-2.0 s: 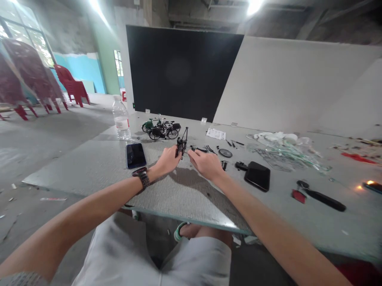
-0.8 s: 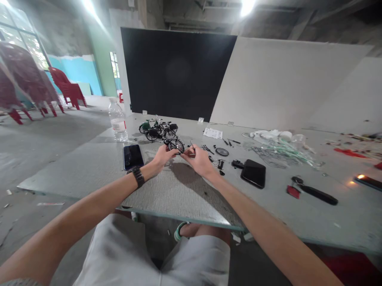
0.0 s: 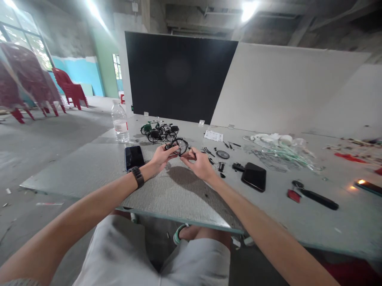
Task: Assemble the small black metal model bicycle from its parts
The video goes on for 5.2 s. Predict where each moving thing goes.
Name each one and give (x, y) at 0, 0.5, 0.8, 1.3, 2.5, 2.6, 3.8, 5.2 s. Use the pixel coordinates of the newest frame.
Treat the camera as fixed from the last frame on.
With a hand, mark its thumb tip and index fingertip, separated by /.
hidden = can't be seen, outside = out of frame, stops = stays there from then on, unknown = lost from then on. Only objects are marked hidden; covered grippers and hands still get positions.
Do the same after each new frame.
partly assembled black model bicycle: (177, 147) (179, 150) (181, 152) (179, 152) (173, 160) (174, 160) (180, 167) (174, 156)
small black screwdriver: (193, 153) (201, 146) (203, 148) (205, 148) (194, 158) (193, 159) (190, 158) (203, 155)
left hand: (179, 147)/(177, 148) (182, 152)/(180, 150) (183, 154)/(180, 148) (178, 152)/(177, 149) (171, 155)/(169, 157) (171, 156)/(169, 158) (170, 159)/(184, 158) (172, 157)/(171, 149)
right hand: (181, 158)/(194, 159) (189, 149)/(200, 153) (190, 151)/(201, 155) (190, 153)/(203, 153) (181, 158)/(194, 161) (181, 158)/(193, 161) (182, 153)/(187, 159) (192, 150)/(194, 153)

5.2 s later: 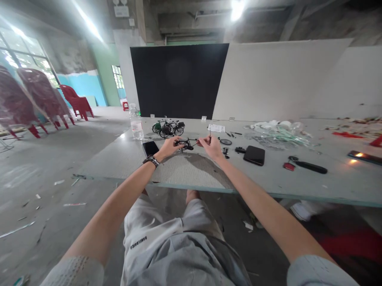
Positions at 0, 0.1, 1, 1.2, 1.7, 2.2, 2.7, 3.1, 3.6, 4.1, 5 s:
small black screwdriver: (210, 138) (209, 140) (195, 152) stops
tiny black bicycle part: (227, 157) (227, 157) (227, 156) (227, 156) (210, 140) (191, 134) (194, 134) (191, 137) (188, 139) hidden hidden
right hand: (200, 136)/(202, 140) (207, 133)/(201, 141) (213, 150)/(215, 151) (227, 157)/(227, 158) (211, 142)/(207, 142) (190, 135)/(189, 136) (191, 135)/(190, 132) (190, 138)/(188, 136) (190, 139)/(186, 137) (189, 141)/(185, 137) (196, 135)/(194, 131)

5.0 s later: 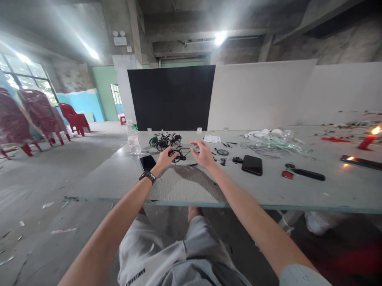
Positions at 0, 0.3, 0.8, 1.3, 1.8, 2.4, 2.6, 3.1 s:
left hand: (178, 152)/(176, 150) (175, 150)/(172, 149) (183, 158)/(177, 154) (185, 161)/(183, 159) (184, 161)/(183, 146) (186, 162)/(186, 151) stops
right hand: (192, 148)/(190, 143) (189, 164)/(192, 163) (185, 152)/(183, 156) (185, 153)/(185, 156) (182, 154)/(183, 155) (183, 151)/(183, 155) stops

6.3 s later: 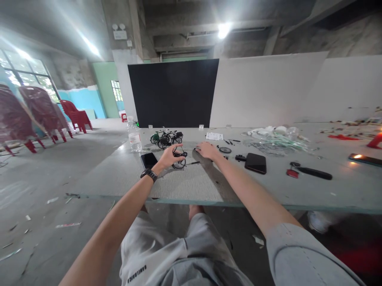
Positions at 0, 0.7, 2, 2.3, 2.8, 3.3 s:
right hand: (196, 149)/(196, 148) (189, 145)/(186, 146) (182, 148)/(184, 149) (182, 149)/(182, 149) (182, 151)/(179, 153) (182, 150)/(182, 150)

